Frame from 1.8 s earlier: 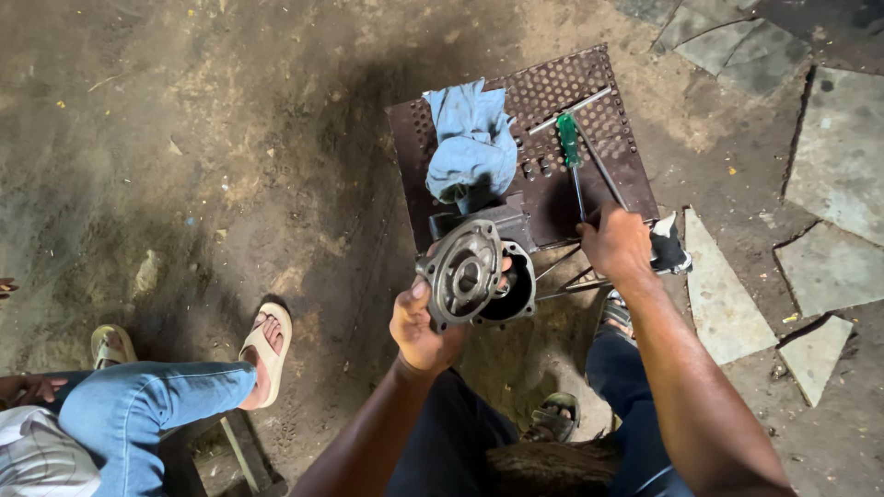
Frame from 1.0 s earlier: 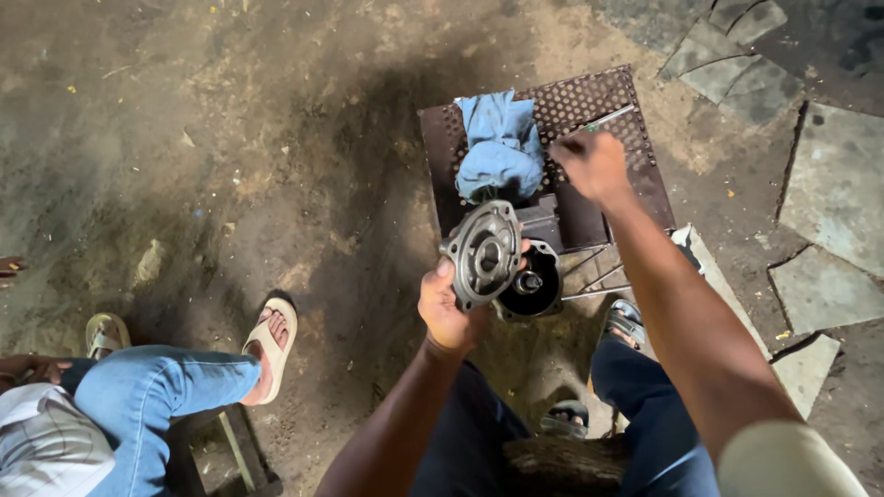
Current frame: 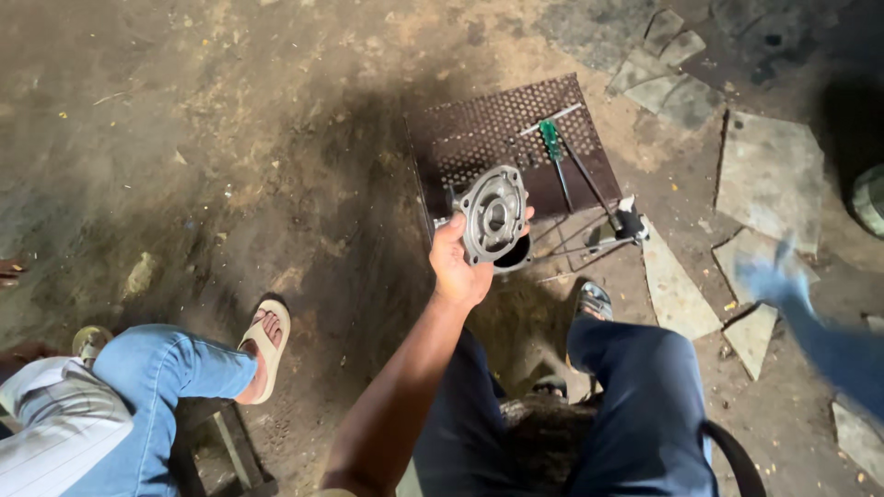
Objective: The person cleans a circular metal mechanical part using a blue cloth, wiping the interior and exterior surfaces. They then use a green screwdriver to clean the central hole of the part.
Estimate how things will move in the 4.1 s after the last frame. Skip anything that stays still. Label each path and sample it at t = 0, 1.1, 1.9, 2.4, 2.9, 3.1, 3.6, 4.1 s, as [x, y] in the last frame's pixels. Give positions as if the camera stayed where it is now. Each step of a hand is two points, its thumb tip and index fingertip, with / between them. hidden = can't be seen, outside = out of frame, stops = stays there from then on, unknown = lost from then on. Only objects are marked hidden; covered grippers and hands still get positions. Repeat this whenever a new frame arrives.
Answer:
round silver metal cover: [495, 214] [503, 233] [518, 239] [522, 242] [523, 240] [527, 239] [523, 239] [528, 248]
light blue cloth: hidden [666, 352] [645, 338] [654, 342] [572, 282] [667, 341] [654, 336] [562, 272]
left hand: [457, 219]/[499, 188] [463, 230]/[501, 213] [489, 237]/[517, 228] [496, 240]/[520, 220] [485, 235]/[521, 221] [487, 236]/[523, 224] [489, 238]/[520, 228] [496, 244]/[526, 230]

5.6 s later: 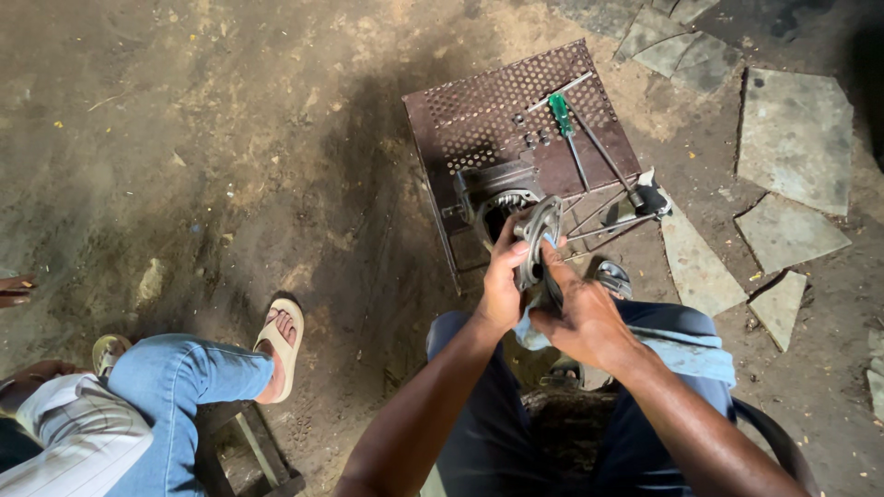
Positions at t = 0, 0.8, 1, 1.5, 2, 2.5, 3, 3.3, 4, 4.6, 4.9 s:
round silver metal cover: [539, 240] [541, 247] [537, 243] [522, 232] [521, 233] [546, 245] [550, 250] [533, 239] [527, 233] [541, 244] [544, 244]
light blue cloth: [663, 351] [585, 327] [566, 296] [555, 261] [714, 278] [570, 290] [570, 279] [605, 283] [596, 286] [679, 327] [674, 325]
left hand: [520, 247]/[539, 212] [511, 245]/[537, 228] [508, 239]/[532, 219] [492, 228]/[520, 211] [489, 225]/[530, 206] [519, 240]/[541, 230] [526, 251]/[548, 224] [501, 236]/[528, 219] [482, 230]/[522, 210] [500, 241]/[535, 227] [505, 242]/[539, 230]
right hand: [538, 318]/[549, 240] [549, 299]/[537, 258] [577, 266]/[565, 250] [618, 284]/[580, 263] [736, 249]/[746, 221] [561, 291]/[563, 265] [558, 295]/[557, 278] [611, 267]/[615, 246] [602, 290]/[605, 272] [561, 256]/[567, 250] [557, 260]/[559, 246]

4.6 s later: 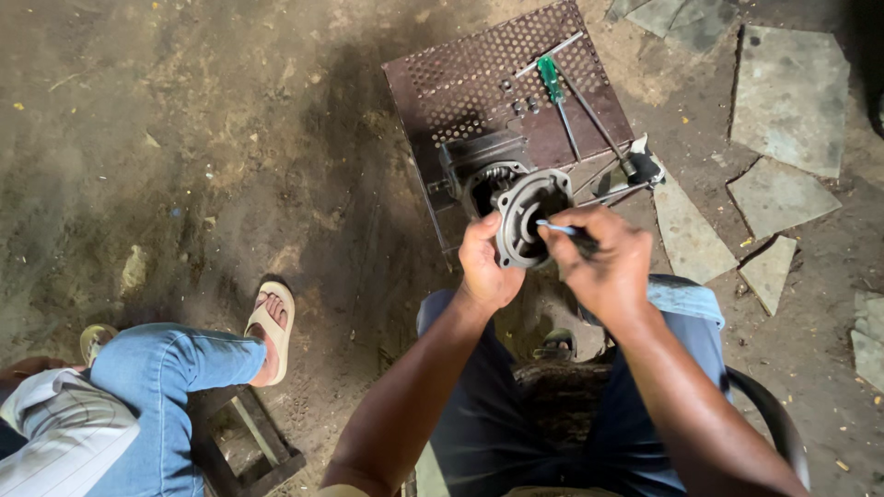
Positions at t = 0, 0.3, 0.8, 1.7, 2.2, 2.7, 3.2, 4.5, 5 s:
light blue cloth: [674, 298] [668, 297] [675, 297] [672, 295] [674, 297] [670, 298] [672, 301] [550, 286] [550, 278]
left hand: [489, 216]/[525, 201] [494, 218]/[529, 204] [485, 214]/[522, 199] [488, 211]/[525, 199] [487, 212]/[523, 197] [502, 221]/[529, 194] [503, 230]/[531, 196] [507, 231]/[533, 194] [498, 225]/[527, 195]
right hand: [552, 230]/[558, 223] [547, 234]/[549, 219] [549, 253]/[533, 219] [554, 239]/[549, 224] [549, 265]/[531, 214] [533, 273]/[544, 226] [544, 251]/[538, 231] [550, 242]/[540, 234] [554, 231]/[551, 224]

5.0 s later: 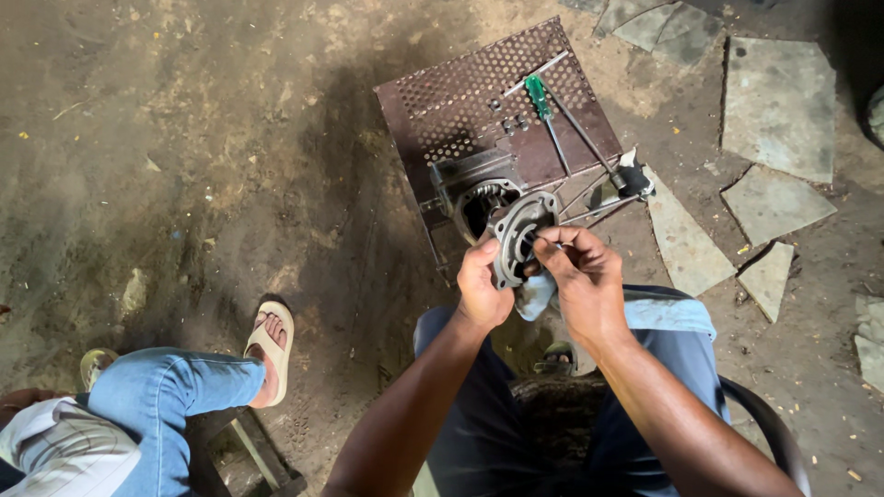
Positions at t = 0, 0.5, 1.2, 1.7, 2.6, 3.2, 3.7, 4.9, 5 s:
light blue cloth: [539, 294] [549, 303] [656, 314] [656, 316] [535, 306] [539, 305] [540, 308] [545, 284] [555, 267]
left hand: [487, 242]/[515, 211] [491, 246]/[518, 211] [493, 246]/[520, 211] [502, 250]/[525, 212] [512, 253]/[535, 214] [518, 256]/[534, 214] [526, 262]/[538, 215] [482, 237]/[514, 218] [466, 235]/[506, 216]
right hand: [541, 247]/[538, 241] [544, 259]/[524, 248] [542, 269]/[531, 237] [534, 276]/[529, 250] [542, 260]/[544, 248] [551, 265]/[556, 253] [556, 258]/[559, 249] [552, 258]/[545, 247] [573, 244]/[576, 225]

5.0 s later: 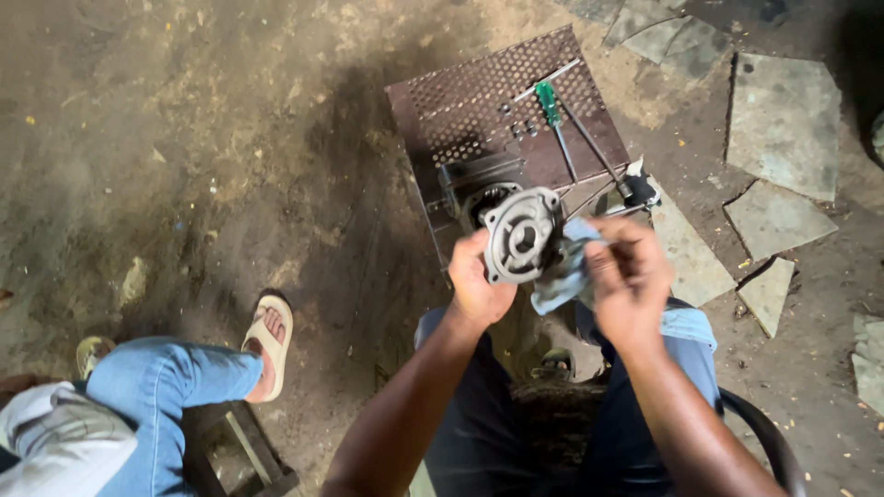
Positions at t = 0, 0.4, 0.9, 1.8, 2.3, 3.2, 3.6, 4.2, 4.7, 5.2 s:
round silver metal cover: [524, 235] [518, 232] [520, 231] [532, 244] [523, 234] [535, 252] [550, 264] [523, 249] [505, 245] [509, 243]
light blue cloth: [568, 269] [574, 281] [579, 280] [664, 321] [664, 321] [611, 271] [622, 295] [671, 327] stops
left hand: [478, 234]/[519, 216] [468, 225]/[513, 205] [467, 226]/[513, 206] [498, 242]/[529, 233] [482, 231]/[517, 219] [476, 236]/[545, 220] [492, 242]/[559, 233] [483, 235]/[526, 217] stops
right hand: [587, 247]/[591, 228] [594, 254]/[597, 233] [595, 248]/[598, 241] [544, 244]/[555, 236] [552, 271]/[533, 243] [620, 218]/[631, 215] [613, 227]/[610, 204] [512, 268]/[565, 180] [492, 283]/[527, 188] [497, 282]/[530, 192]

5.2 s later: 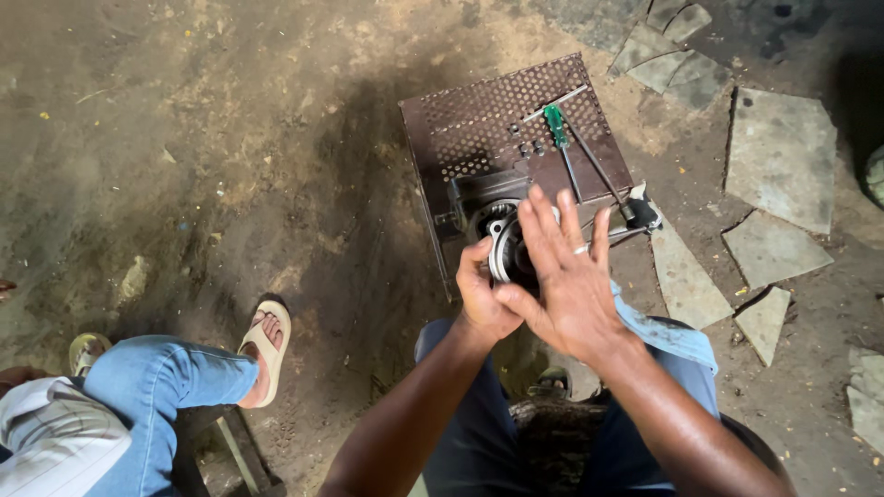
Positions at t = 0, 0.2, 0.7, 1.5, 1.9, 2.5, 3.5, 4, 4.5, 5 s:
round silver metal cover: [514, 251] [520, 249] [520, 243] [525, 243] [534, 254] [526, 248] [527, 246] [535, 255] stops
light blue cloth: [663, 331] [663, 331] [663, 331] [663, 331] [663, 331] [611, 276] [661, 329] [674, 326] stops
left hand: [485, 238]/[529, 223] [481, 238]/[525, 219] [481, 230]/[526, 214] [479, 231]/[532, 213] [485, 234]/[540, 220] [478, 234]/[532, 219] [491, 241]/[523, 231] [503, 249]/[532, 238] [489, 238]/[528, 227] [490, 242]/[529, 231]
right hand: [503, 288]/[538, 202] [511, 287]/[551, 211] [506, 335]/[556, 202] [735, 286]/[660, 168] [546, 271]/[585, 210] [621, 254]/[609, 258] [528, 268]/[531, 251] [545, 262]/[554, 246] [552, 269]/[548, 252] [554, 279]/[538, 254]

